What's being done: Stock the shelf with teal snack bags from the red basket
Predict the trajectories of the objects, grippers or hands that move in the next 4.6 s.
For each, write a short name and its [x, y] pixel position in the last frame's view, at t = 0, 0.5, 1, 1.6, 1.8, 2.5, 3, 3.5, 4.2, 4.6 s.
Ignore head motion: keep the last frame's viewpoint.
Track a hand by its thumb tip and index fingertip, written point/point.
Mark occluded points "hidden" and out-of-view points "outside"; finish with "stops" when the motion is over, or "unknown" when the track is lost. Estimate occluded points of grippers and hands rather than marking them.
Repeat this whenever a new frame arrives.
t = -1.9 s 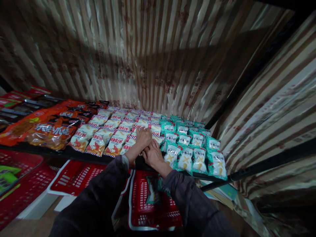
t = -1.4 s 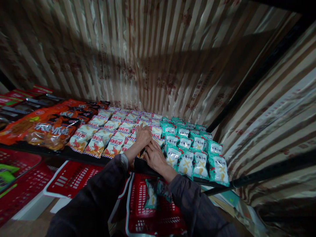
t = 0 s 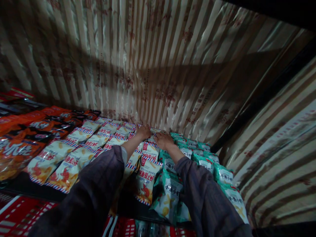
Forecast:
white snack bag with striped edges: [129, 169] [129, 169] [129, 169] [101, 204] [107, 198] [111, 186] [110, 190] [115, 191] stops
right hand: [155, 137]/[155, 137] [158, 136]/[157, 135] [146, 147]/[144, 142] [128, 172]/[133, 159] [129, 169]/[135, 159] [122, 180]/[129, 163] [123, 177]/[128, 162] [148, 142]/[149, 136] [144, 135]/[145, 132] [140, 133]/[140, 131]

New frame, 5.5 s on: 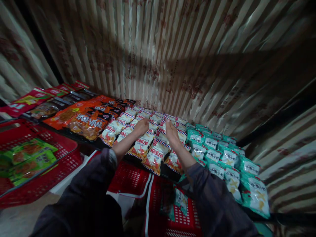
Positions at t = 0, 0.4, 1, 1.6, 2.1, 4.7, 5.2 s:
left hand: [147, 123]/[149, 121] [140, 143]/[142, 136] [141, 146]/[146, 141] [139, 140]/[143, 132] [145, 129]/[146, 126] [128, 123]/[133, 121] [121, 139]/[124, 133]
right hand: [168, 120]/[164, 121] [141, 139]/[141, 136] [140, 140]/[138, 137] [141, 141]/[143, 138] [157, 121]/[156, 120] unknown

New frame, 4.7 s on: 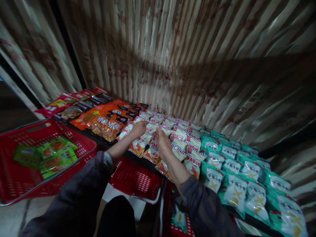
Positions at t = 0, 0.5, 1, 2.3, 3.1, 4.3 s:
left hand: [143, 126]/[148, 124] [136, 141]/[139, 135] [137, 141]/[140, 135] [151, 121]/[153, 119] [156, 120]/[155, 115] [144, 119]/[144, 117]

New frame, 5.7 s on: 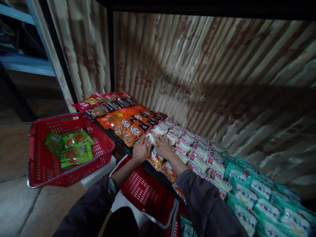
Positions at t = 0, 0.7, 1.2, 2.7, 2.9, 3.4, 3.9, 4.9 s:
white snack bag with striped edges: [188, 184] [188, 184] [188, 184] [194, 178] [195, 177] [193, 174] [193, 180] [191, 176]
left hand: [150, 144]/[148, 137] [135, 141]/[130, 132] [139, 143]/[136, 133] [155, 153]/[152, 141] [158, 154]/[158, 143] [159, 154]/[158, 143] [193, 199]/[197, 186] [212, 199]/[211, 184]
right hand: [155, 142]/[154, 137] [179, 201]/[181, 181] [187, 221]/[190, 199] [184, 187]/[187, 173] [182, 184]/[186, 172] [182, 184]/[186, 171] [229, 230]/[248, 222] [239, 216]/[249, 204]

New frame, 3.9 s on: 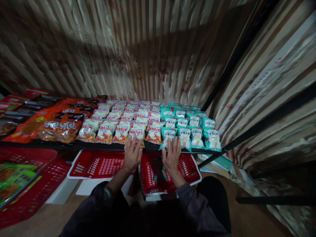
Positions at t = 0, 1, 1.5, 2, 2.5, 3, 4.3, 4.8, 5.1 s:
left hand: [140, 148]/[141, 138] [154, 140]/[152, 132] [156, 140]/[154, 132] [158, 142]/[156, 132] [167, 145]/[163, 134] [168, 144]/[163, 134] [172, 144]/[170, 133] stops
right hand: [164, 148]/[168, 138] [167, 138]/[170, 128] [164, 138]/[165, 129] [164, 138]/[166, 129] [175, 144]/[177, 134] [182, 143]/[185, 133] stops

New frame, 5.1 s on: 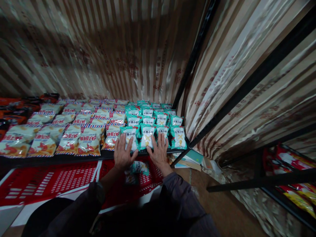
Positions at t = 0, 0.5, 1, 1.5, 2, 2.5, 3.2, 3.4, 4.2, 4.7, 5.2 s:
left hand: [137, 149]/[133, 137] [138, 150]/[135, 138] [145, 148]/[145, 137] [145, 147]/[145, 138] [145, 147]/[146, 138] [145, 147]/[146, 138] [145, 147]/[145, 137] [145, 147]/[145, 137] [141, 147]/[145, 139] [138, 146]/[136, 134] [138, 142]/[136, 130]
right hand: [148, 146]/[152, 136] [156, 144]/[158, 134] [157, 141]/[158, 132] [158, 139]/[159, 129] [157, 137]/[158, 128] [158, 135]/[158, 127] [157, 134]/[158, 126] [156, 135]/[159, 125] [148, 144]/[145, 135] [144, 142]/[143, 134] [144, 139]/[145, 129]

